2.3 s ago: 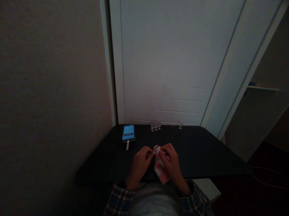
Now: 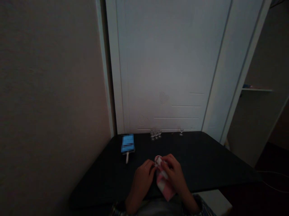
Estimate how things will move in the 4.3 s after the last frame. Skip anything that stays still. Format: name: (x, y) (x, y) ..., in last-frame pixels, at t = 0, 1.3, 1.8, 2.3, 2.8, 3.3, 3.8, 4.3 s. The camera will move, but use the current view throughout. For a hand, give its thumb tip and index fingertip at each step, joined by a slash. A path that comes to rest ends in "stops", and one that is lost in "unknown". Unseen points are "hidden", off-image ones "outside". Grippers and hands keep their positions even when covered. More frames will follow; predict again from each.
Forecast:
left hand: (154, 167)/(157, 169) (153, 165)/(156, 161) (154, 165)/(155, 164) (152, 164)/(154, 162) (153, 165)/(153, 165) (156, 167)/(157, 161) (155, 165)/(156, 161) (156, 164)/(155, 164)

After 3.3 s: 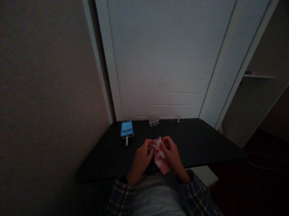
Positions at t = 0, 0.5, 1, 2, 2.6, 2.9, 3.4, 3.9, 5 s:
left hand: (154, 148)/(154, 144) (153, 147)/(154, 143) (154, 146)/(153, 146) (153, 147)/(152, 146) (155, 148)/(155, 148) (155, 148)/(153, 152) (155, 149)/(154, 153) (157, 152)/(156, 144) (153, 146)/(151, 143)
right hand: (161, 144)/(161, 142) (160, 145)/(159, 144) (158, 148)/(157, 144) (158, 148)/(155, 146) (160, 145)/(159, 144) (160, 146)/(160, 144) (161, 144)/(160, 150) (160, 145)/(160, 150) (162, 143)/(164, 146)

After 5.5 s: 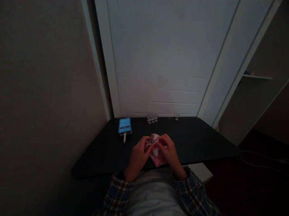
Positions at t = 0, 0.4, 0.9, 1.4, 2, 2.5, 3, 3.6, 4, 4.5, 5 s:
left hand: (154, 145)/(152, 140) (150, 144)/(152, 137) (151, 143)/(151, 136) (153, 145)/(152, 140) (151, 143)/(152, 139) (152, 143)/(152, 138) (152, 144)/(150, 135) (154, 145)/(151, 140) (152, 144)/(152, 141) (152, 144)/(152, 138) (154, 146)/(152, 136)

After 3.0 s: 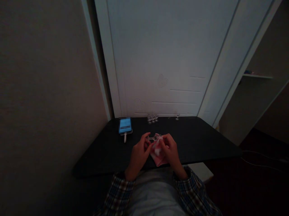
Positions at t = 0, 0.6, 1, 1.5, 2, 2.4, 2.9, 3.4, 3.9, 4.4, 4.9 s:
left hand: (153, 144)/(151, 134) (154, 144)/(152, 140) (153, 144)/(152, 140) (152, 144)/(153, 138) (154, 145)/(152, 136) (154, 145)/(152, 146) (154, 145)/(152, 142) (154, 144)/(152, 137) (154, 144)/(152, 140) (152, 144)/(153, 137) (154, 145)/(152, 135)

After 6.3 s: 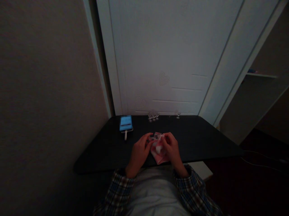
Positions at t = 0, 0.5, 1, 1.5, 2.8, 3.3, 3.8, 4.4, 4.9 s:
left hand: (153, 141)/(153, 135) (153, 141)/(152, 133) (153, 142)/(152, 140) (152, 141)/(153, 136) (152, 142)/(152, 140) stops

